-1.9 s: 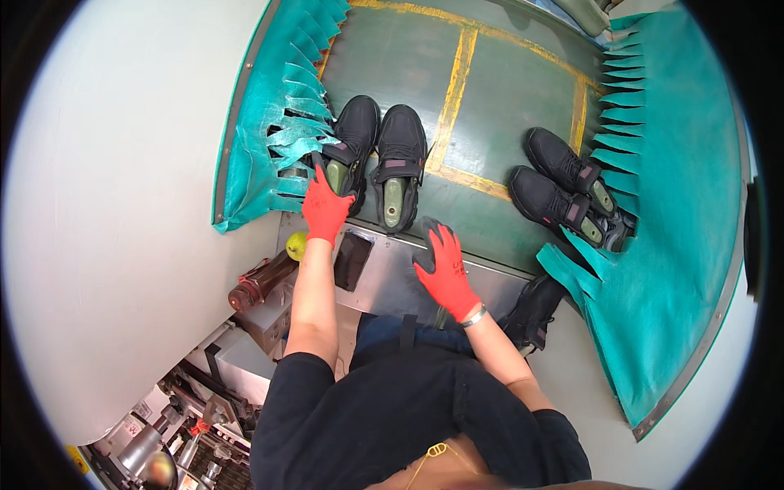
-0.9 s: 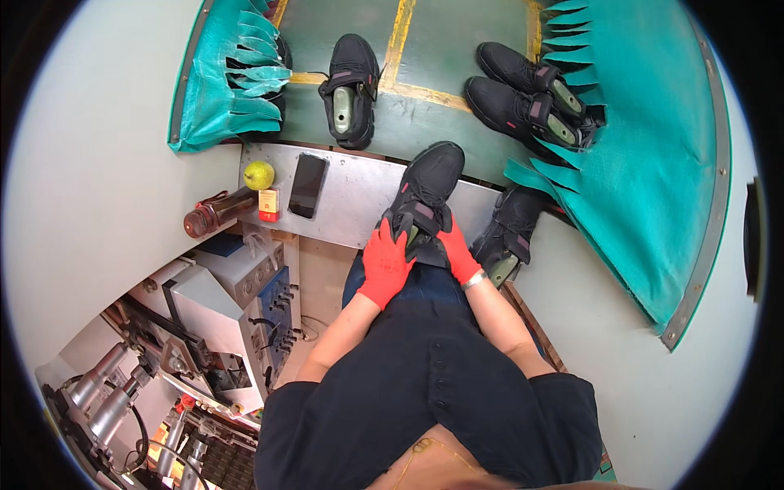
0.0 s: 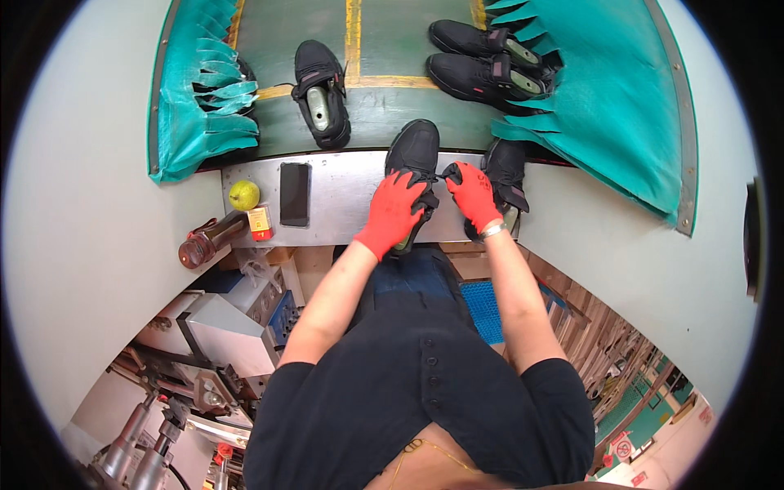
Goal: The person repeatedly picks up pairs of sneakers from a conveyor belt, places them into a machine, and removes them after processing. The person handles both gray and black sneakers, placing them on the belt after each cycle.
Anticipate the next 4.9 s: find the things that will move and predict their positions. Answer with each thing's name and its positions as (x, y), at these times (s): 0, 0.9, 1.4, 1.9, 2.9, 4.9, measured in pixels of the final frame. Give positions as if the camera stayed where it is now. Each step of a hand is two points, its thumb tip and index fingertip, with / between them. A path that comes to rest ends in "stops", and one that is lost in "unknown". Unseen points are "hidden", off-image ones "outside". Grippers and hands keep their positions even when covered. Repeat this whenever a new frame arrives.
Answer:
black sneaker with green last: (412, 178) (414, 188) (413, 229) (328, 489) (268, 452) (263, 479)
left hand: (418, 209)/(420, 182) (415, 220)/(411, 188) (408, 232)/(372, 192) (359, 455)/(305, 446) (259, 448)/(248, 455) (310, 437)/(296, 445)
right hand: (446, 180)/(450, 173) (399, 264)/(407, 244) (444, 254)/(447, 228) (375, 405)/(349, 388) (324, 448)/(311, 436) (192, 378)/(180, 366)

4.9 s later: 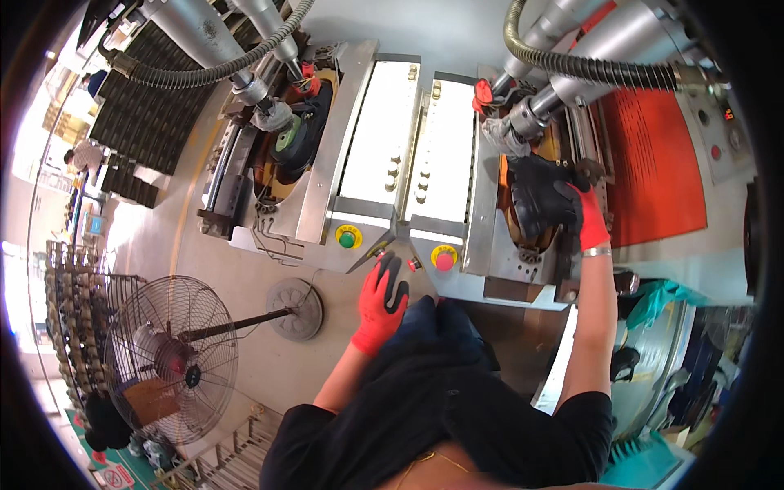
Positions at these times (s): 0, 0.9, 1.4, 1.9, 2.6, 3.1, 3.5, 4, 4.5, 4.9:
black sneaker with green last: (624, 363) (624, 363) (624, 363) hidden hidden hidden (622, 374) (610, 375) (574, 396) (574, 400)
black sneaker with green last: (543, 196) (586, 415) (607, 426) (639, 405) (643, 397) (632, 405) (604, 420) (600, 413) stops
left hand: (403, 289)/(397, 261) (579, 414)/(588, 400) (605, 419)/(601, 413) (639, 412)/(628, 419) (650, 389)/(641, 394) (639, 395)/(630, 399) (603, 389)/(621, 368) (600, 385)/(618, 360) (569, 395)/(582, 377) (569, 394)/(567, 384)
right hand: (559, 188)/(562, 172) (551, 460)/(581, 450) (567, 471)/(589, 465) (595, 459)/(613, 448) (639, 441)/(644, 430) (627, 434)/(633, 430) (602, 432)/(602, 434) (597, 401)/(606, 410) (559, 409)/(563, 409) (567, 415)/(564, 414)

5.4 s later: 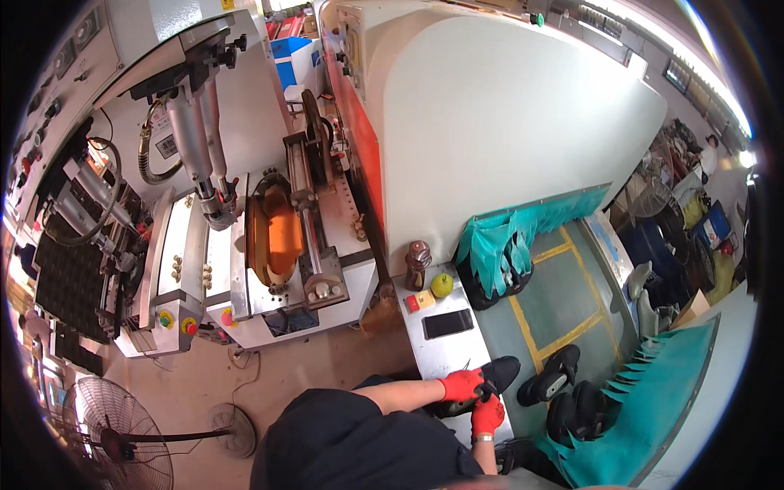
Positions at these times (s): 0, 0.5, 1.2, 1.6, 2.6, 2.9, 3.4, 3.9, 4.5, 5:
black sneaker with green last: (480, 383) (485, 383) (497, 379) (500, 380) (485, 376) (479, 376) (479, 376) stops
left hand: (477, 394)/(475, 387) (465, 392)/(470, 381) (490, 378)/(488, 377) (481, 392)/(471, 398) (459, 371)/(455, 367) (456, 366)/(462, 362) (465, 370)/(473, 368) (454, 372)/(468, 365) (467, 368)/(471, 370) (451, 392)/(463, 378)
right hand: (480, 397)/(483, 389) (490, 387)/(485, 387) (482, 395)/(483, 389) (481, 406)/(485, 398) (483, 369)/(485, 363) (484, 365)/(483, 360) (476, 362)/(471, 358) (479, 385)/(487, 367) (480, 373)/(482, 369) (452, 394)/(477, 382)

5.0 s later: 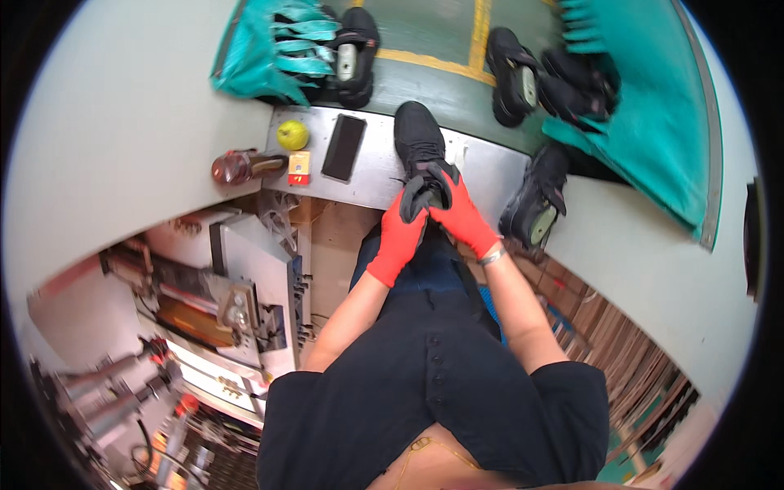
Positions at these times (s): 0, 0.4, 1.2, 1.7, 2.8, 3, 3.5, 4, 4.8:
black sneaker with green last: hidden hidden (233, 416) (233, 416) (233, 416) (233, 416) (240, 406) (267, 461) (392, 277)
black sneaker with green last: (421, 157) (422, 178) (189, 361) (191, 311) (189, 321) (172, 335) stops
left hand: (423, 209)/(417, 182) (382, 275)/(370, 254) (292, 402)/(280, 388) (289, 407)/(281, 396) (275, 380)/(262, 379) (271, 390)/(260, 384) (241, 405)/(227, 415) (233, 455)/(224, 458) (389, 330)/(347, 301)
right hand: (427, 204)/(433, 166) (439, 182)/(450, 146) (184, 351)/(164, 331) (189, 311)/(167, 294) (208, 319)/(178, 300) (216, 362)/(189, 356) (282, 422)/(261, 418) (309, 424)/(292, 414) (425, 319)/(420, 274)

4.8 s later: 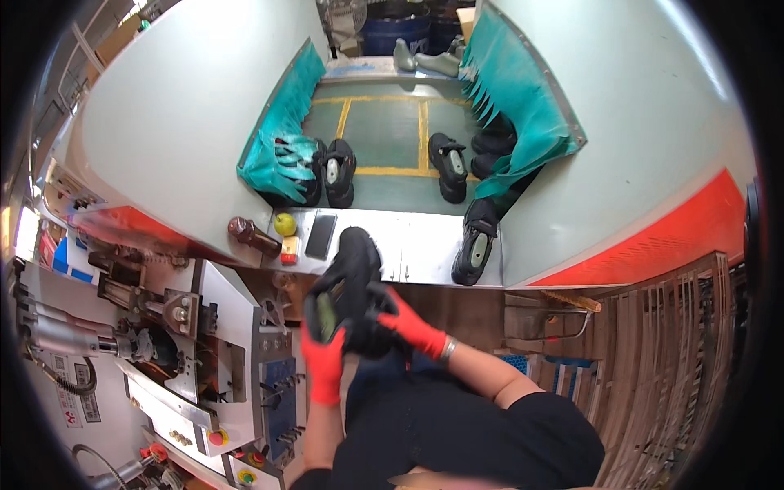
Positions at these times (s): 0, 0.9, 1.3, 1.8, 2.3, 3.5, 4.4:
black sneaker with green last: (349, 294) (426, 203) (436, 174) (445, 171) stops
black sneaker with green last: (312, 171) (314, 156) (314, 163) (326, 149) (315, 240) outside (186, 487)
left hand: (346, 330)/(312, 306) (315, 193)/(293, 179) (312, 191)/(284, 180) (327, 183)/(292, 165) (362, 316)/(295, 291) (194, 485)/(181, 487) (253, 449)/(230, 453)
right hand: (375, 315)/(370, 288) (430, 204)/(450, 193) (434, 185)/(455, 169) (353, 185)/(342, 188) (353, 270)/(336, 269) (269, 455)/(261, 441) (210, 445)/(205, 435)

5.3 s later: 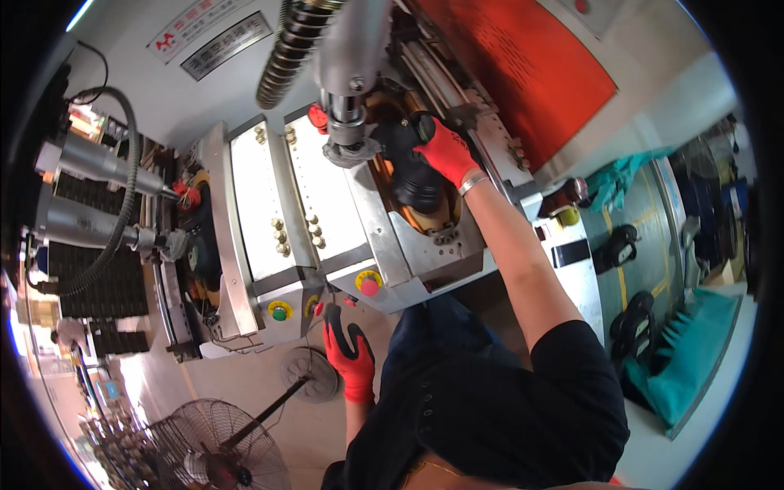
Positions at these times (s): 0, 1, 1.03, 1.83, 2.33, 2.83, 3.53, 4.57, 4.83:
black sneaker with green last: (412, 162) (609, 337) (610, 337) (635, 294) stops
black sneaker with green last: (616, 247) (616, 247) (616, 247) (621, 248) (619, 293) (614, 298) (602, 310) (547, 230) (437, 181)
left hand: (350, 332)/(334, 308) (592, 326)/(592, 327) (592, 327)/(593, 326) (602, 272)/(606, 241) (594, 323)/(602, 291) (603, 293)/(603, 287) (581, 314)/(581, 305) (459, 329)/(464, 302) (393, 336)/(394, 309)
right hand: (410, 150)/(420, 119) (598, 359)/(613, 349) (600, 356)/(613, 349) (621, 300)/(634, 312) (606, 300)/(618, 295) (593, 307)/(613, 309) (582, 335)/(607, 332) (576, 279)/(585, 230) (450, 176)/(452, 144)

